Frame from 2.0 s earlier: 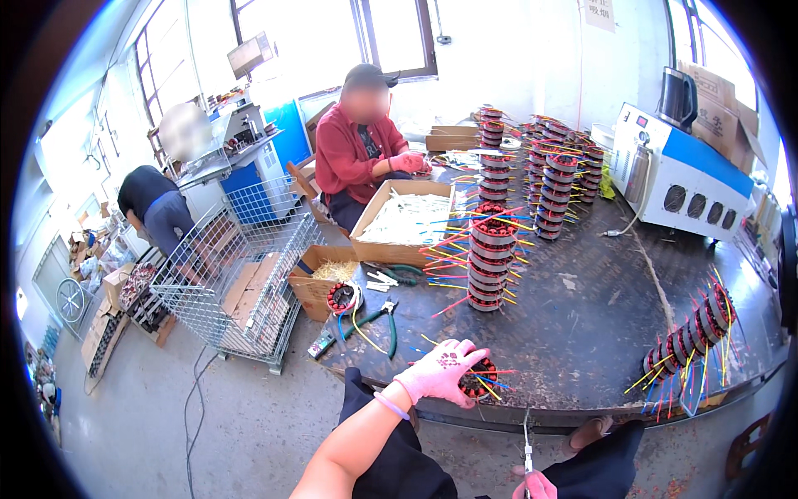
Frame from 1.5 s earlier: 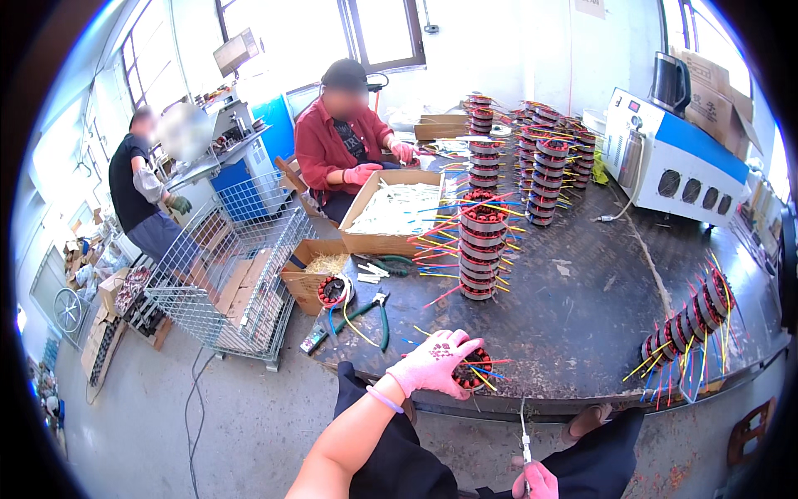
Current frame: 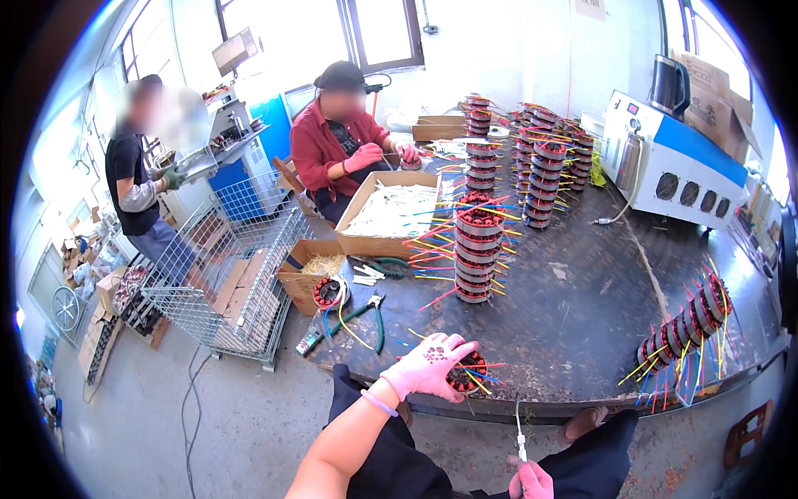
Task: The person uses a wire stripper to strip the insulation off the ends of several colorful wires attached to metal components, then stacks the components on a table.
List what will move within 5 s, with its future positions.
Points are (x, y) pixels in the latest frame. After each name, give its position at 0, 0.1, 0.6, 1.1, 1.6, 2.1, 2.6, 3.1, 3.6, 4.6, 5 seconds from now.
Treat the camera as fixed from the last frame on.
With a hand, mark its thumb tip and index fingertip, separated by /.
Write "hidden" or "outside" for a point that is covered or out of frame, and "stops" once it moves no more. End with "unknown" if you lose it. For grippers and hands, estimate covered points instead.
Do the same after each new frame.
slim gas torch with hose: (521, 450) (520, 448) (515, 454) (505, 454) (503, 453) stops
left hand: (459, 396)/(476, 342) (457, 396)/(474, 342) (449, 395)/(473, 344) (450, 395)/(477, 343) (443, 394)/(478, 345) stops
right hand: (526, 462)/(514, 482) (525, 460)/(513, 480) (516, 470)/(502, 465) (507, 472)/(492, 467) (504, 469)/(490, 464) (502, 470)/(488, 463) stops

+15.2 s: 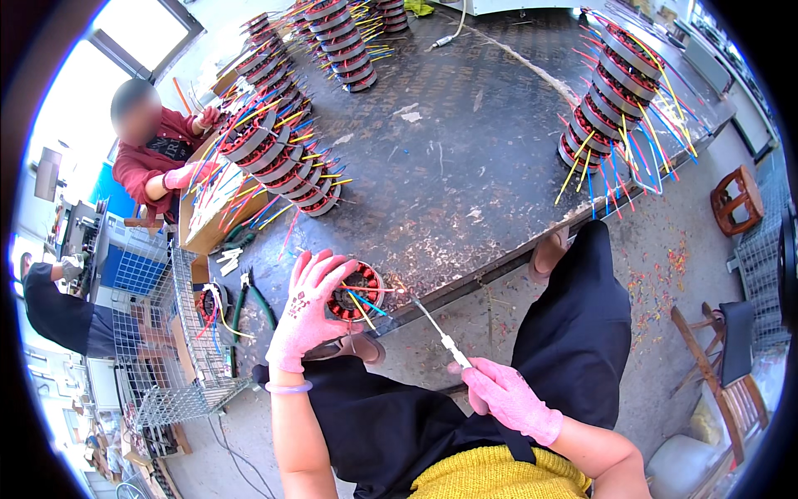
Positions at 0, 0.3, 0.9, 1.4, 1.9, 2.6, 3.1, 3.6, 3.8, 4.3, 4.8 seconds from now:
red-wound stator with colored wires: (354, 292) (357, 294) (331, 313) (188, 141) (247, 116) (249, 127) (246, 124) (243, 116) (248, 119) (235, 122) (235, 122)
slim gas torch with hose: (456, 353) (464, 353) (520, 338) (513, 335) (510, 319) (512, 322) (515, 323) (528, 317) (526, 317) (530, 316) (539, 312)
left hand: (360, 328)/(356, 264) (365, 330)/(354, 269) (364, 353)/(333, 259) (214, 176)/(177, 113) (261, 139)/(238, 89) (266, 160)/(227, 92) (264, 163)/(225, 95) (259, 152)/(230, 84) (261, 159)/(237, 85) (240, 147)/(208, 90) (317, 209)/(304, 209)
right hand: (468, 371)/(450, 372) (475, 372)/(457, 370) (531, 362)/(507, 359) (530, 350)/(509, 366) (528, 333)/(519, 363) (530, 339)/(529, 372) (533, 339)/(517, 363) (543, 334)/(520, 348) (541, 334)/(534, 363) (545, 335)/(520, 346) (552, 332)/(525, 331)

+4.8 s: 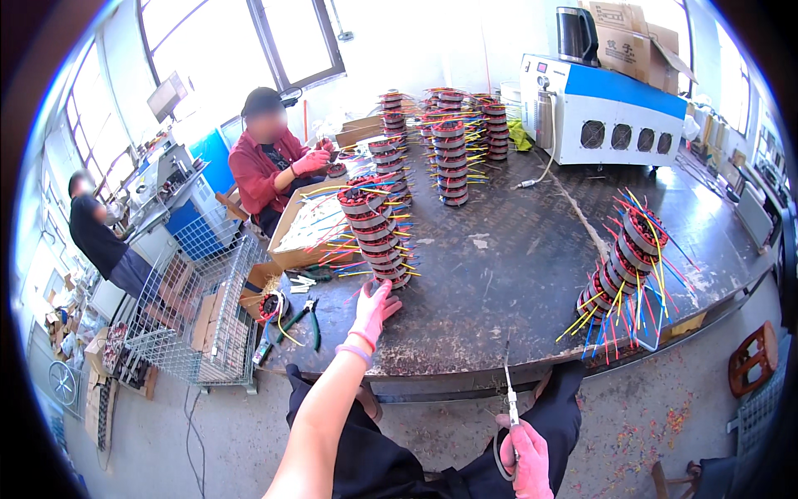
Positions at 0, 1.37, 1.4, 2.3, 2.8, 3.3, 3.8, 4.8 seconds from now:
red-wound stator with colored wires: (362, 200) (368, 186) (367, 185) (370, 156) (370, 153) stops
slim gas torch with hose: (512, 409) (518, 388) (518, 386) (520, 345) (523, 346) (531, 343) (524, 346) (655, 391)
tall stack of wired stators: (377, 243) (381, 228) (380, 227) (380, 191) (380, 186) stops
left hand: (387, 283)/(376, 278) (403, 268)/(371, 256) (402, 267)/(370, 255) (399, 231)/(367, 226) (399, 222)/(368, 218) (399, 221)/(369, 216) (402, 221)/(373, 209) (600, 265)/(601, 231)
right hand: (516, 425)/(498, 422) (522, 402)/(504, 398) (521, 400)/(503, 397) (523, 359)/(512, 373) (527, 358)/(512, 367) (533, 353)/(521, 367) (532, 360)/(518, 363) (654, 416)/(631, 397)

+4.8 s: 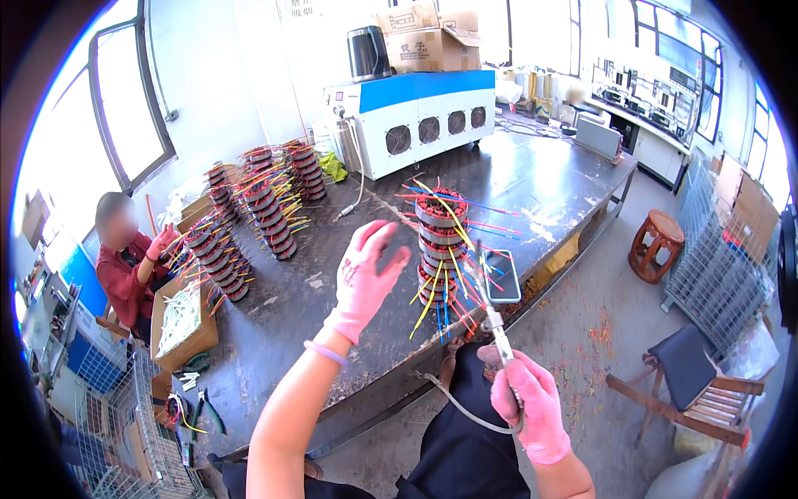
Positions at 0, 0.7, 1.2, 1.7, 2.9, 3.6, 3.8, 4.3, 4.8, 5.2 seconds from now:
slim gas torch with hose: (501, 339) (538, 329) (414, 381) (362, 408) (369, 421) (382, 416) (376, 415) (365, 421) stops
red-wound stator with colored wires: (441, 208) (424, 189) (285, 385) (276, 400) (278, 399) (276, 402) (278, 402) stops
left hand: (406, 257)/(394, 228) (407, 219)/(411, 199) (271, 409)/(277, 393) (280, 401)/(257, 386) (298, 417)/(269, 368) (270, 423)/(264, 383) (292, 425)/(263, 378) (303, 418)/(271, 381) stops
right hand: (512, 361)/(482, 355) (551, 349)/(521, 344) (429, 399)/(406, 399) (370, 418)/(364, 423) (376, 424)/(369, 442) (393, 427)/(380, 431) (388, 425)/(375, 431) (376, 428)/(387, 450) (380, 431)/(389, 452) (375, 435)/(367, 443)

